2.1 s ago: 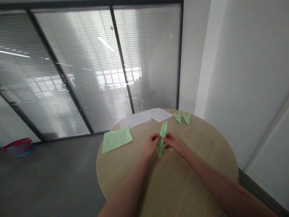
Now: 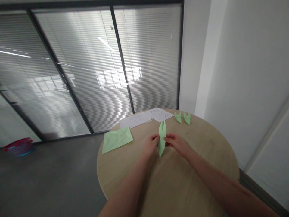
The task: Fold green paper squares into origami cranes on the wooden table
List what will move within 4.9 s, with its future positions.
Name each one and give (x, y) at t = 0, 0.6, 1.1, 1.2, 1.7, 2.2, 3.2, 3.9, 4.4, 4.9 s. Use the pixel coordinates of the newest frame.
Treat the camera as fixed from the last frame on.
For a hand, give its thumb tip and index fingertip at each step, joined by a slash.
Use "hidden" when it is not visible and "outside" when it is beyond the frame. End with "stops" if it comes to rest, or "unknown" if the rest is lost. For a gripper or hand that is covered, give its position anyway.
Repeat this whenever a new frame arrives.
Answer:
partly folded green paper crane: (162, 139) (162, 140) (164, 141) (164, 142) (164, 143) (165, 145) (165, 147) (165, 150) (164, 155) (166, 153)
left hand: (162, 136)/(162, 138) (161, 136)/(160, 137) (162, 138)/(159, 136) (162, 139)/(159, 137) (161, 137)/(160, 138) (162, 136)/(160, 138) (164, 136)/(164, 141) (162, 136)/(162, 140) (149, 128)/(149, 130) (164, 138)/(162, 142)
right hand: (163, 139)/(162, 139) (163, 138)/(163, 140) (163, 139)/(163, 140) (163, 139)/(162, 139) (162, 142)/(162, 141) (162, 141)/(161, 143) (161, 142)/(161, 144) (160, 144)/(159, 146) (158, 151)/(161, 152) (159, 149)/(160, 151)

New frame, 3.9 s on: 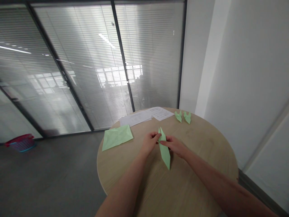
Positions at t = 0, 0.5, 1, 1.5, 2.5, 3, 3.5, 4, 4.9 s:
partly folded green paper crane: (164, 148) (163, 153) (165, 152) (164, 150) (167, 138) (165, 140) (159, 136) (162, 138) (162, 129)
left hand: (162, 134)/(162, 139) (149, 126)/(149, 129) (164, 136)/(161, 140) (157, 131)/(158, 134) (163, 140)/(165, 136) (162, 139)/(164, 139) (159, 133)/(156, 133) (162, 135)/(160, 137) (162, 134)/(160, 136)
right hand: (159, 142)/(159, 144) (158, 149)/(160, 151) (158, 147)/(160, 149) (159, 144)/(160, 147) (168, 134)/(165, 136) (165, 135)/(163, 138) (162, 138)/(161, 129) (164, 136)/(165, 134) (164, 135)/(164, 136)

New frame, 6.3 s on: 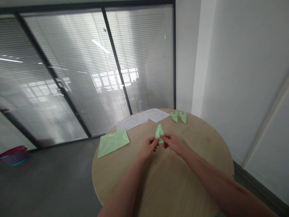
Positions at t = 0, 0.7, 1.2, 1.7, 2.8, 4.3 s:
left hand: (160, 138)/(157, 145) (157, 136)/(156, 143) (160, 137)/(159, 141) (160, 139)/(158, 140) (158, 138)/(153, 134) (158, 139)/(159, 139)
right hand: (159, 136)/(162, 142) (158, 139)/(157, 139) (159, 137)/(161, 137) (157, 139)/(158, 139) (158, 141)/(157, 139) (158, 141)/(158, 137)

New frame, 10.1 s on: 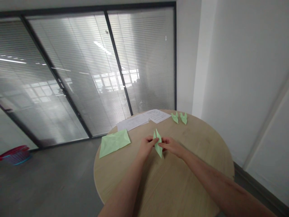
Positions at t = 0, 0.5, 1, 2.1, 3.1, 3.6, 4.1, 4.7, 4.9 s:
partly folded green paper crane: (158, 143) (158, 147) (159, 146) (159, 146) (159, 148) (160, 146) (161, 141) (162, 138) (162, 138)
left hand: (159, 138)/(159, 142) (154, 133)/(155, 137) (161, 140)/(160, 144) (156, 137)/(155, 139) (153, 136)/(152, 139) (152, 134)/(151, 137) (146, 131)/(145, 134) (153, 136)/(154, 139) (154, 137)/(154, 140)
right hand: (157, 144)/(157, 146) (156, 148)/(159, 152) (156, 147)/(159, 151) (157, 147)/(160, 151) (156, 149)/(160, 153) (157, 146)/(158, 150) (158, 143)/(160, 148) (160, 138)/(159, 139) (161, 138)/(160, 139)

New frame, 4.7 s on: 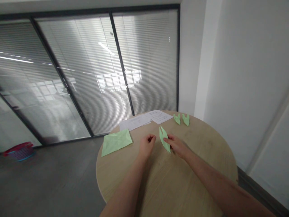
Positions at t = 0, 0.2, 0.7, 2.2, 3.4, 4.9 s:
partly folded green paper crane: (164, 139) (164, 139) (165, 140) (159, 141) (158, 142) (164, 145)
left hand: (156, 137)/(156, 140) (156, 137)/(157, 141) (156, 137)/(156, 142) (156, 137)/(152, 135) (158, 138)/(154, 139) (158, 137)/(156, 131)
right hand: (162, 139)/(161, 140) (163, 139)/(162, 140) (163, 138)/(163, 142) (161, 141)/(160, 141) (159, 144)/(157, 142) (161, 143)/(161, 145)

